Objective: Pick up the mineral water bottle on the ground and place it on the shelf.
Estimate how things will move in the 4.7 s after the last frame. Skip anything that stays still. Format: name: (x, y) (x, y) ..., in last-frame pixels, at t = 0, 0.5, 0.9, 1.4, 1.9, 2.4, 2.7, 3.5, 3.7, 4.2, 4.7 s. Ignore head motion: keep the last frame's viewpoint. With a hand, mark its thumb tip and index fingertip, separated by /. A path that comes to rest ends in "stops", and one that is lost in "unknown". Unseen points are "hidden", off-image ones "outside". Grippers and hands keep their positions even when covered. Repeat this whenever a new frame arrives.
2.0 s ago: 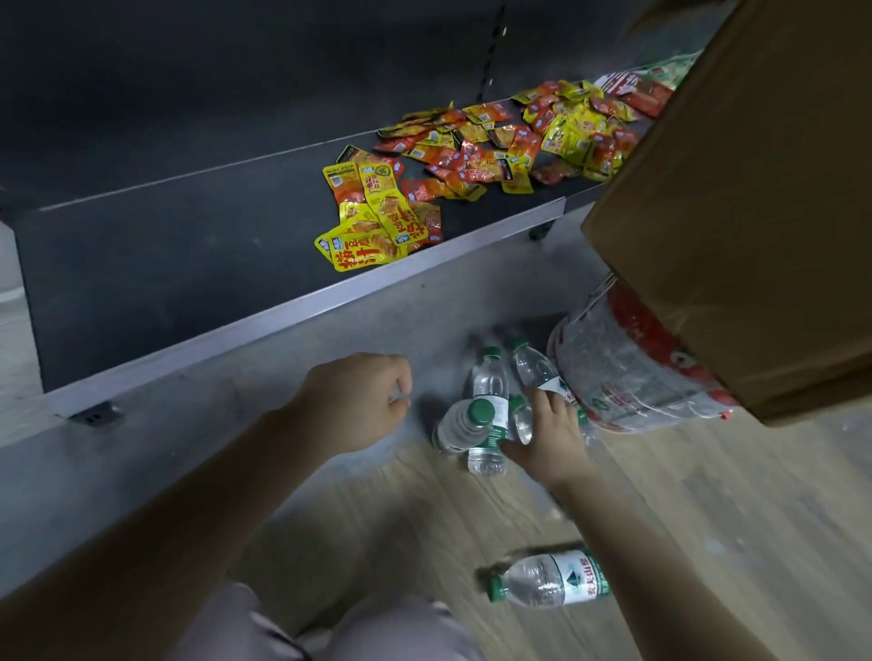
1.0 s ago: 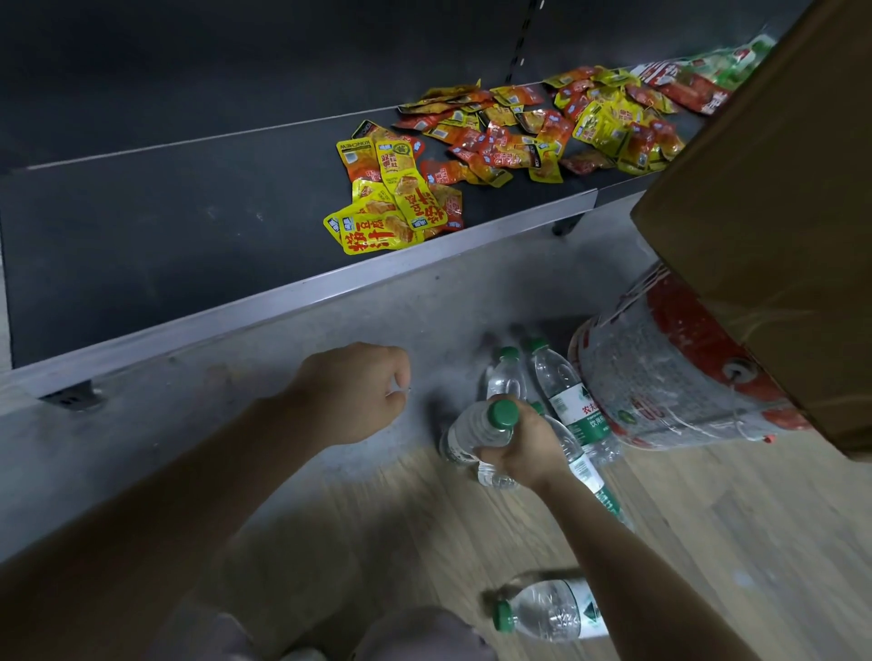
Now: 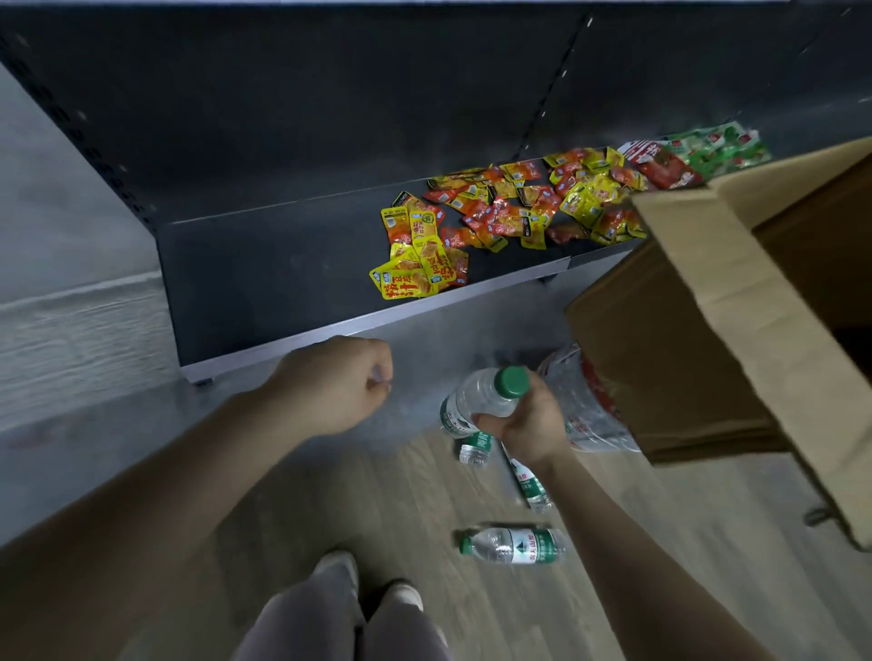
green-capped mineral water bottle: (480, 401) (522, 327) hidden hidden hidden hidden hidden hidden hidden hidden hidden
left hand: (387, 374)/(391, 376) (331, 292)/(342, 305) (254, 112)/(304, 64) unknown
right hand: (475, 420)/(497, 380) (513, 363)/(535, 295) unknown

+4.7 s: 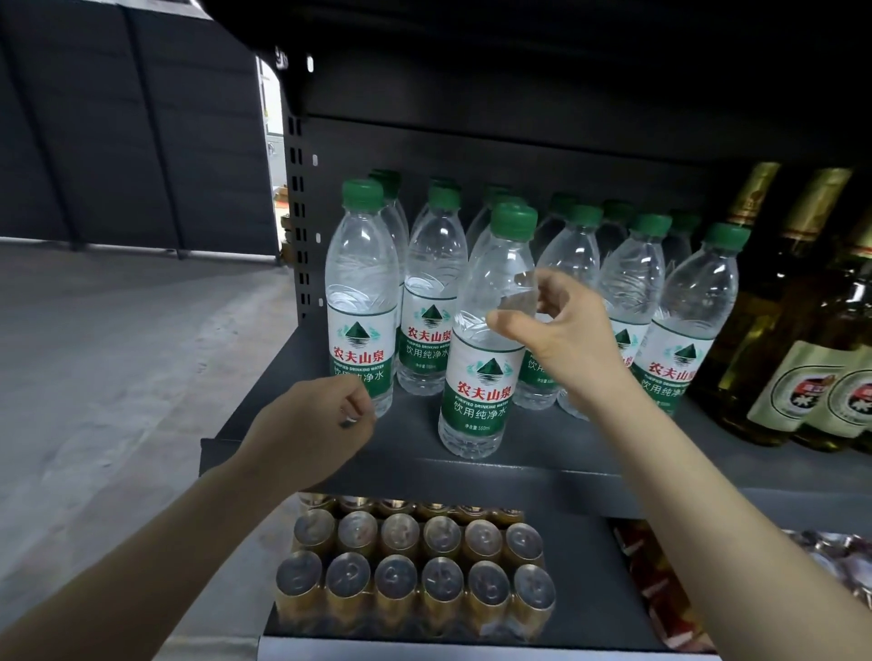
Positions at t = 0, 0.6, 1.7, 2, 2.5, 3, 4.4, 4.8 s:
green-capped mineral water bottle: (488, 334) (488, 335) (483, 332) (473, 327) (452, 323) (436, 319) (429, 303) (429, 303)
left hand: (369, 412)/(366, 404) (350, 407)/(353, 401) (361, 395)/(328, 363) (363, 396)/(331, 363) (362, 395)/(328, 364) (364, 396)/(329, 366) (437, 474)/(433, 468) (459, 562)/(468, 537)
right hand: (482, 314)/(502, 286) (490, 364)/(523, 291) (465, 422)/(503, 365) (452, 415)/(490, 359) (431, 411)/(470, 352) (417, 410)/(456, 347) (548, 474)/(550, 433) (604, 590)/(611, 534)

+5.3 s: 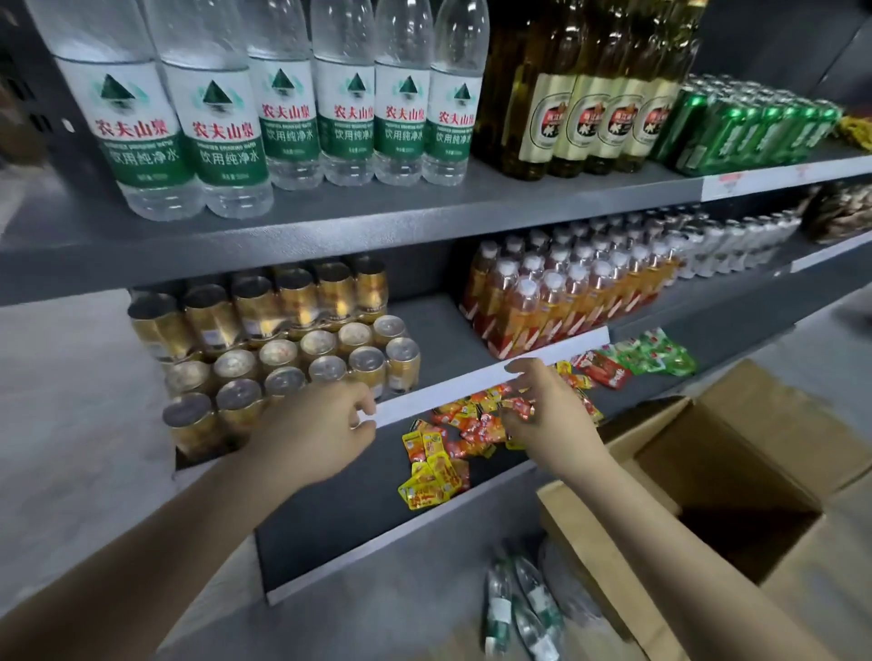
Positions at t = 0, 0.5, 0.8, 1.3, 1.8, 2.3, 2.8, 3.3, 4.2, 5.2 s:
green-capped mineral water bottle: (499, 605) (499, 605) (499, 605) (499, 605) (499, 605) (499, 605) (499, 605) (499, 611) (494, 607) (488, 562)
left hand: (374, 413)/(376, 408) (420, 503)/(418, 497) (431, 543)/(435, 541) (451, 582)/(455, 584) (460, 602)/(464, 596) (459, 605)/(460, 599) (451, 603)/(447, 601) (449, 597)/(446, 595) (448, 600)/(444, 594) (428, 577)/(431, 574)
right hand: (501, 405)/(506, 362) (523, 527)/(526, 484) (519, 575)/(523, 544) (522, 617)/(531, 594) (519, 621)/(533, 605) (508, 612)/(519, 603) (494, 588)/(507, 588) (486, 595)/(508, 592) (484, 597)/(507, 582) (481, 572)/(496, 542)

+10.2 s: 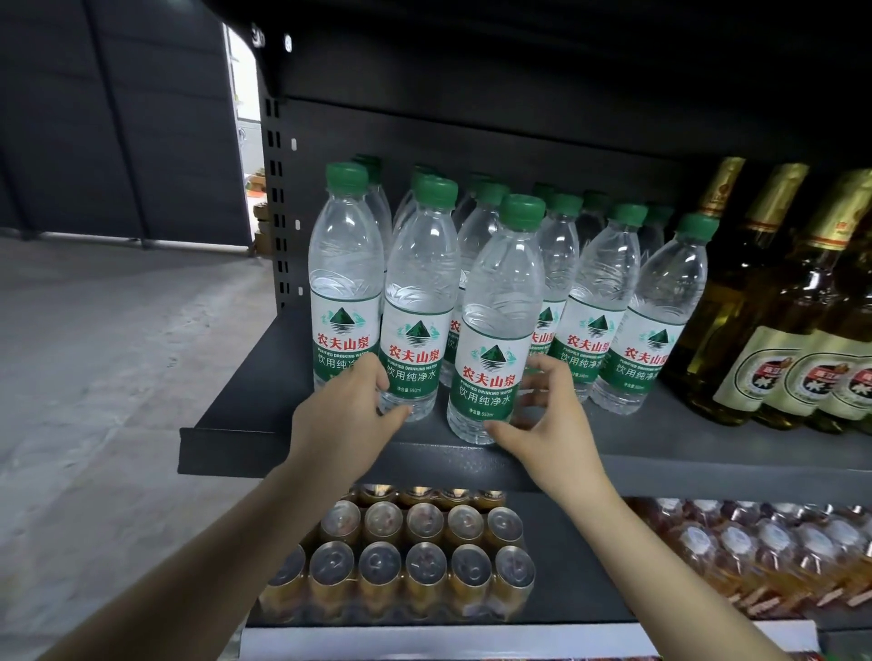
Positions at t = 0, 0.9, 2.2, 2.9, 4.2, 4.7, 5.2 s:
left hand: (408, 395)/(381, 380) (408, 392)/(381, 383) (424, 442)/(422, 435) (466, 586)/(470, 578) outside outside outside
right hand: (479, 421)/(516, 360) (466, 412)/(505, 361) (525, 437)/(528, 409) (610, 632)/(619, 582) outside outside outside

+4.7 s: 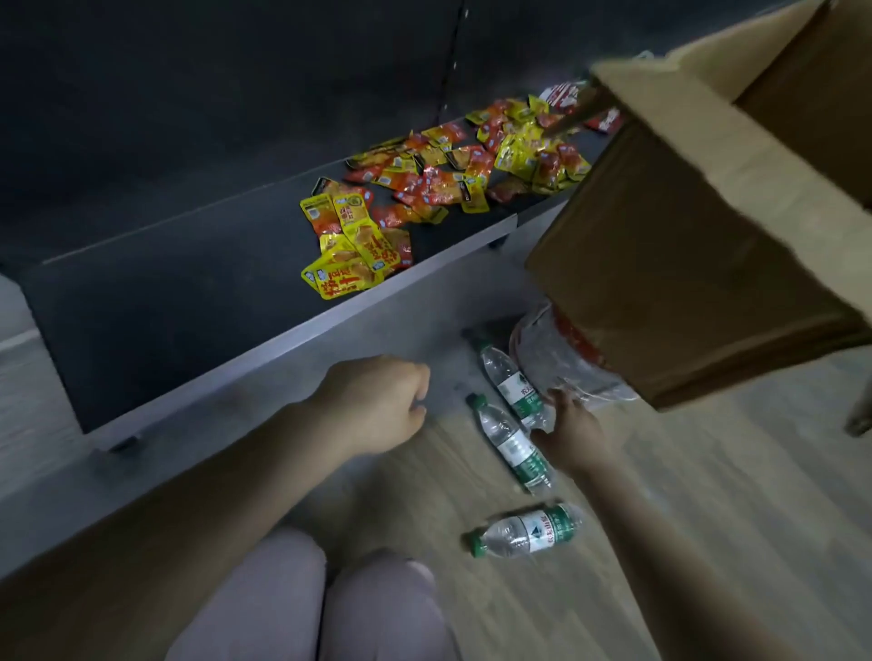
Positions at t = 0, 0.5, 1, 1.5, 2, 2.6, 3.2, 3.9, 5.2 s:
green-capped mineral water bottle: (512, 444) (512, 444) (512, 444) (500, 450) (497, 450) (495, 419) (477, 296) hidden hidden
left hand: (431, 388)/(426, 380) (445, 418)/(440, 411) (437, 415)/(437, 412) (436, 406)/(435, 402) (424, 410)/(423, 405) (402, 391)/(399, 386) (341, 357)/(336, 273) unknown
right hand: (530, 431)/(550, 391) (519, 450)/(535, 425) (504, 441)/(520, 429) (487, 449)/(503, 427) (485, 452)/(500, 425) (482, 427)/(498, 390) (441, 313)/(474, 249) unknown

